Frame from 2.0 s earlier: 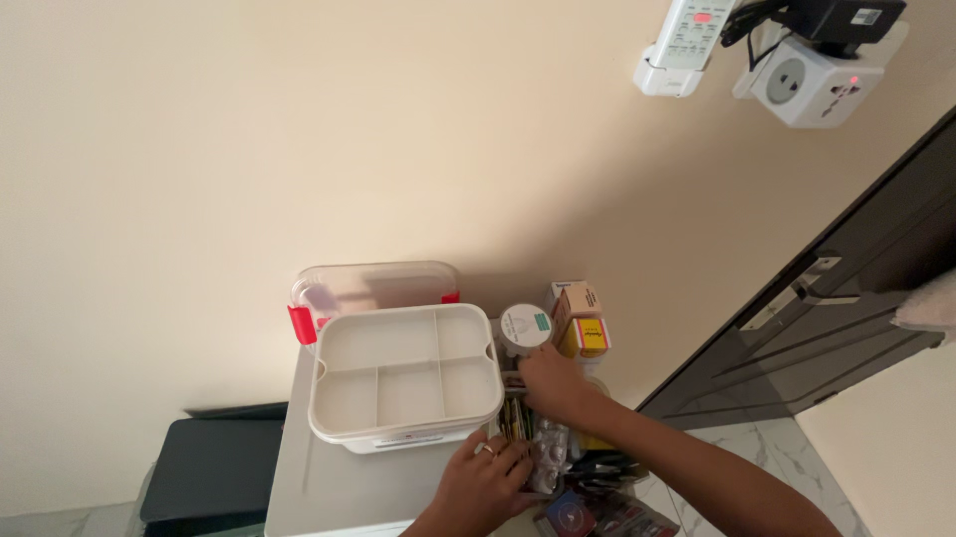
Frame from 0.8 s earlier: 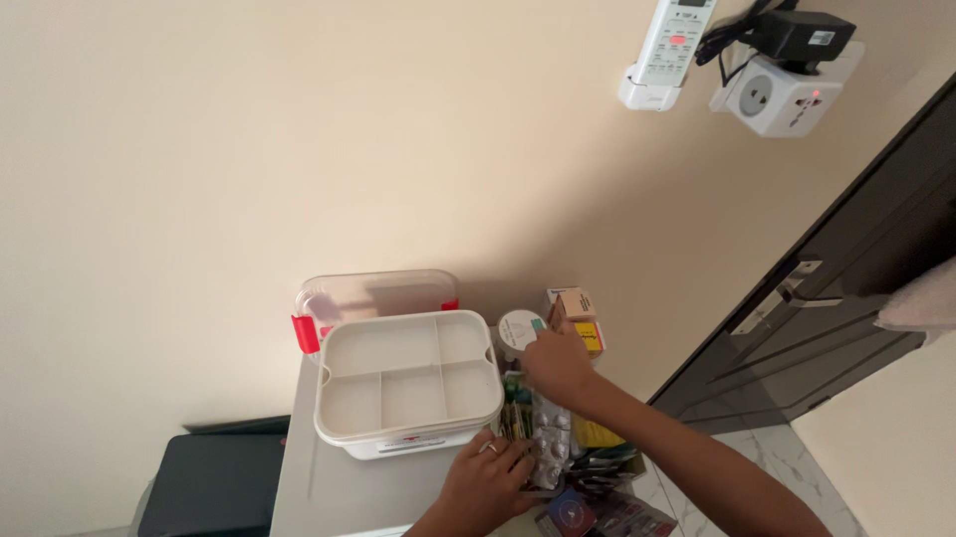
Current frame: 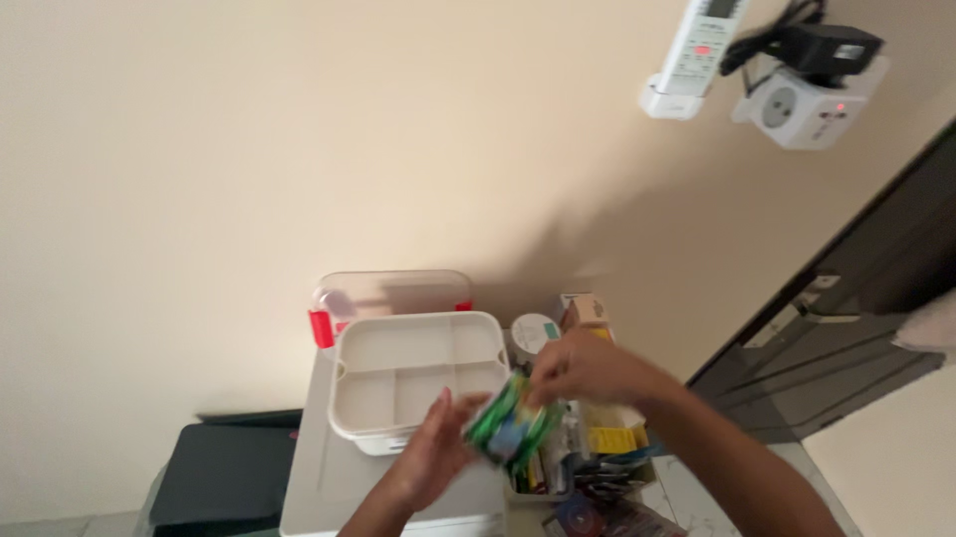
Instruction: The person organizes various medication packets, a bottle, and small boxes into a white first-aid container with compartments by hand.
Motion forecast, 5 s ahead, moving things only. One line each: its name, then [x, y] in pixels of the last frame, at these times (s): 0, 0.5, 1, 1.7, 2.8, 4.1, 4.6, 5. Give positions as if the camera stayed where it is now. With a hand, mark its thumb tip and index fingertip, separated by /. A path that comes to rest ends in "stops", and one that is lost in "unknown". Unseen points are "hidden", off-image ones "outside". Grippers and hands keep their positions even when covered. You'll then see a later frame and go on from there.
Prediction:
green medicine packet: [511, 424] [371, 485] [313, 466] [285, 510] stops
white medicine packets with red stripe: hidden hidden [310, 457] [311, 445] [381, 411] [367, 489] [255, 516] [255, 516]
stack of yellow-green "19" sachets: hidden hidden hidden [294, 455] hidden [282, 454] [275, 426] [282, 414]
left hand: [442, 392]/[491, 401] [391, 442]/[449, 459] [297, 439]/[352, 453] [318, 483]/[305, 403] [302, 461]/[326, 467] [273, 429]/[313, 420] [273, 417]/[296, 387] [264, 399]/[292, 393]
right hand: [533, 396]/[538, 396] [440, 454]/[441, 445] [428, 438]/[437, 440] [408, 470]/[421, 458] [411, 406]/[411, 405] [388, 484]/[405, 470] [277, 476]/[287, 466] [327, 460]/[327, 454]

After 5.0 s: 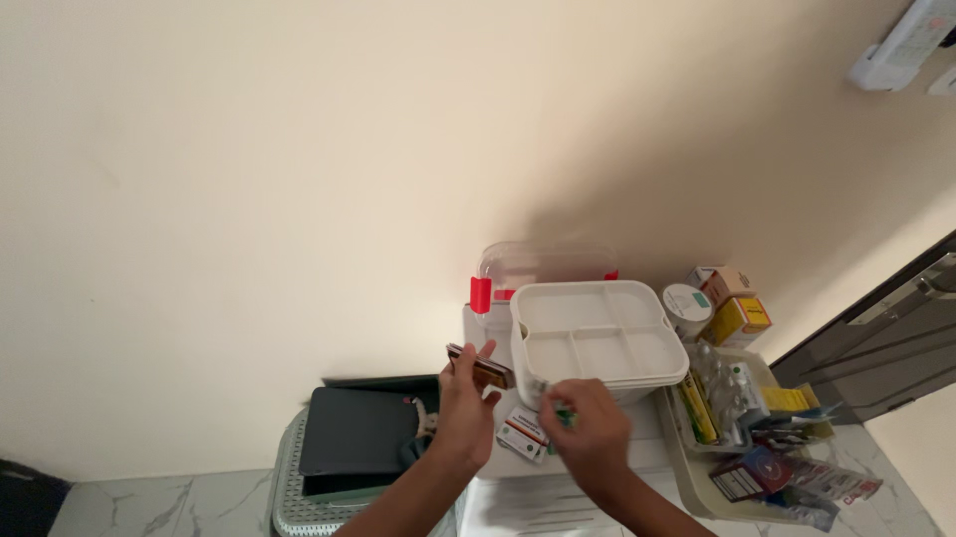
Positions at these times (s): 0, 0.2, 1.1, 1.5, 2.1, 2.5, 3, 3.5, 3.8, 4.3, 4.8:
stack of yellow-green "19" sachets: [478, 364] [482, 376] [523, 415] [538, 405] [587, 389] [548, 385] [563, 365] [546, 378] [549, 377] [558, 388] [555, 374]
orange sachet with black border: hidden [490, 389] [518, 413] [492, 415] [496, 389] [496, 378] stops
small clear pill strip: [541, 389] [583, 427] hidden hidden hidden hidden [610, 440] stops
left hand: [468, 350]/[479, 347] [478, 354]/[476, 356] [527, 407]/[515, 386] [496, 395]/[490, 378] [485, 392]/[480, 361] [521, 358]/[553, 342] [511, 352]/[552, 345] [525, 355]/[568, 349] [534, 366]/[553, 336] [531, 374]/[555, 352] [542, 377]/[541, 341]
right hand: [548, 402]/[555, 396] [602, 443]/[605, 434] [546, 426]/[537, 415] [561, 409]/[553, 404] [610, 397]/[597, 395] [570, 393]/[556, 388] [566, 377]/[564, 349] [567, 363]/[573, 317] [551, 409]/[585, 353] [563, 411]/[587, 360] [622, 376]/[623, 361]

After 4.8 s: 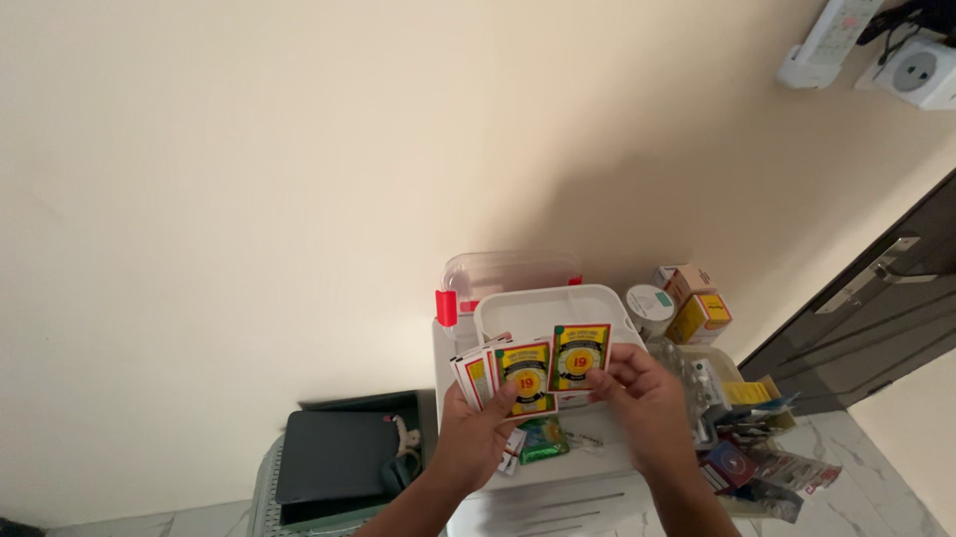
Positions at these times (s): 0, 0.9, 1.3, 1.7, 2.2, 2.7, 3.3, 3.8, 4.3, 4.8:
stack of yellow-green "19" sachets: [526, 379] [532, 370] [541, 369] [537, 389] [536, 361] [521, 358] [522, 353] [529, 357] [530, 368] [517, 354]
left hand: [511, 384]/[510, 347] [497, 359]/[523, 351] [500, 358]/[526, 355] [526, 377]/[546, 389] [500, 361]/[540, 362] [509, 359]/[510, 334] [509, 357]/[499, 336] [519, 359]/[518, 340] [500, 348]/[514, 337] [501, 349]/[492, 320]
right hand: [592, 374]/[593, 359] [586, 365]/[572, 356] [573, 372]/[577, 365] [582, 381]/[579, 367] [561, 364]/[554, 353] [583, 355]/[585, 350] [584, 359]/[586, 335] [569, 363]/[563, 345] [569, 382]/[556, 371] [606, 370]/[600, 366]

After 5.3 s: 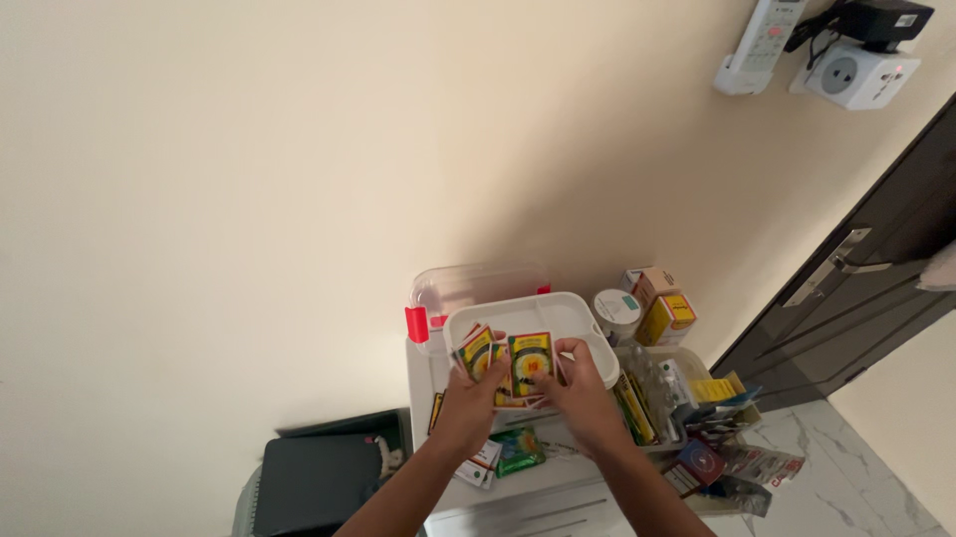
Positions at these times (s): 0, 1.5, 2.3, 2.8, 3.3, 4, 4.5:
stack of yellow-green "19" sachets: [511, 365] [555, 298] [530, 294] [505, 290] [469, 309] [470, 311] [464, 321]
left hand: [503, 361]/[502, 341] [518, 296]/[539, 301] [484, 292]/[466, 277] [466, 302]/[471, 287] [442, 301]/[448, 289] [462, 331]/[461, 312] [421, 326]/[420, 322]
right hand: [537, 371]/[547, 352] [550, 306]/[547, 275] [523, 301]/[539, 267] [513, 307]/[510, 277] [494, 322]/[462, 303] [492, 322]/[493, 305] [509, 303]/[514, 289]

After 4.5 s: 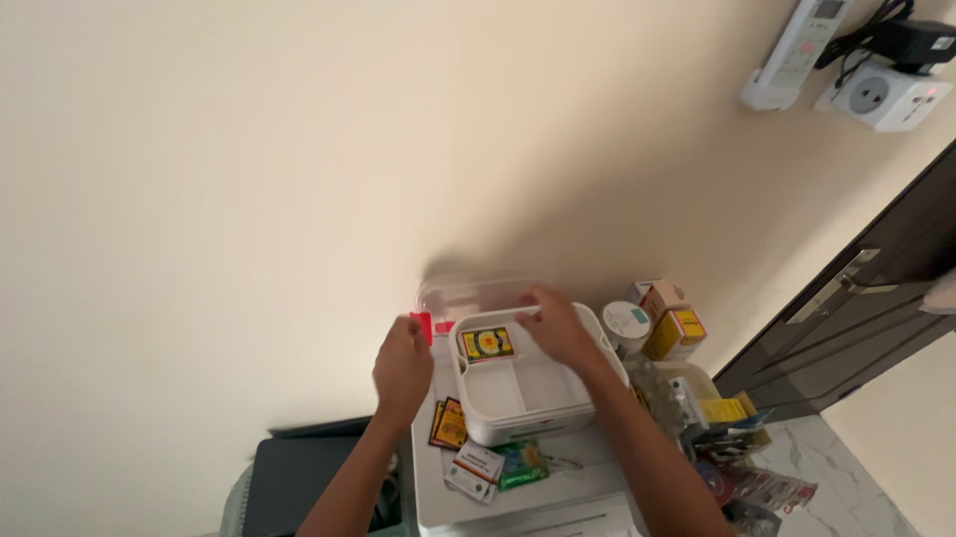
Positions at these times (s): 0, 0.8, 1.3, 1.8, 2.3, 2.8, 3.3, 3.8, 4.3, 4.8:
orange sachet with black border: [453, 424] [414, 390] [478, 364] [611, 379] [621, 414] [626, 427] [610, 436] stops
orange sachet with black border: [441, 428] [410, 394] [463, 377] [477, 390] [496, 413] [496, 436] [494, 429] stops
left hand: [424, 337]/[423, 332] [409, 370]/[406, 362] [455, 346]/[454, 340] [482, 345]/[492, 342] [480, 361]/[511, 346] [518, 410]/[525, 407] [487, 401]/[509, 380] [460, 392]/[496, 372] [446, 396]/[489, 374] [448, 402]/[493, 381]
right hand: [518, 315]/[523, 300] [535, 327]/[537, 313] [493, 358]/[507, 355] [601, 350]/[600, 374] [602, 373]/[606, 394] [627, 395]/[613, 415] [595, 403]/[595, 426] [601, 404]/[597, 426] [609, 400]/[599, 426] [613, 405]/[600, 430]

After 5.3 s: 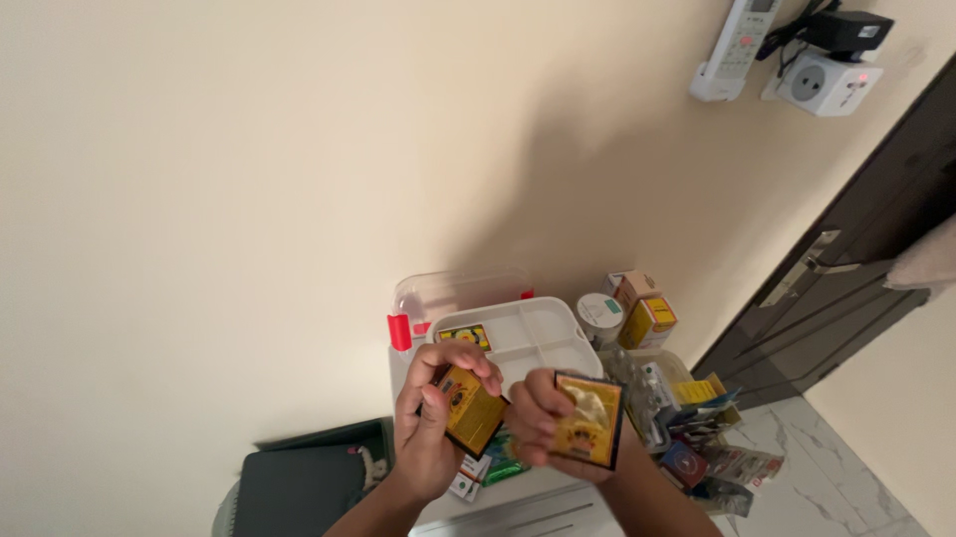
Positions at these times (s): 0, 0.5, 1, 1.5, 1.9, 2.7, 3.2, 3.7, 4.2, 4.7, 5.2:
orange sachet with black border: [586, 421] [524, 383] [514, 350] [508, 374] [511, 364] [464, 372] [425, 446] stops
orange sachet with black border: [471, 409] [478, 404] [534, 410] [541, 432] [542, 431] [467, 389] [423, 452] [423, 465] stops
left hand: [425, 390]/[472, 368] [423, 387]/[484, 365] [522, 441]/[500, 407] [529, 467]/[504, 432] [530, 466]/[503, 433] [459, 394]/[457, 374] [423, 446]/[404, 422] [428, 436]/[413, 437] [429, 404]/[425, 393] [446, 401]/[437, 385] [446, 382]/[443, 364]
right hand: [590, 387]/[574, 411] [529, 411]/[520, 397] [521, 362]/[530, 361] [518, 390]/[531, 387] [534, 377]/[528, 381] [483, 376]/[482, 359] [477, 496]/[475, 463] [470, 513]/[477, 448] [460, 350]/[494, 327] [466, 335]/[487, 323] [472, 324]/[495, 300]

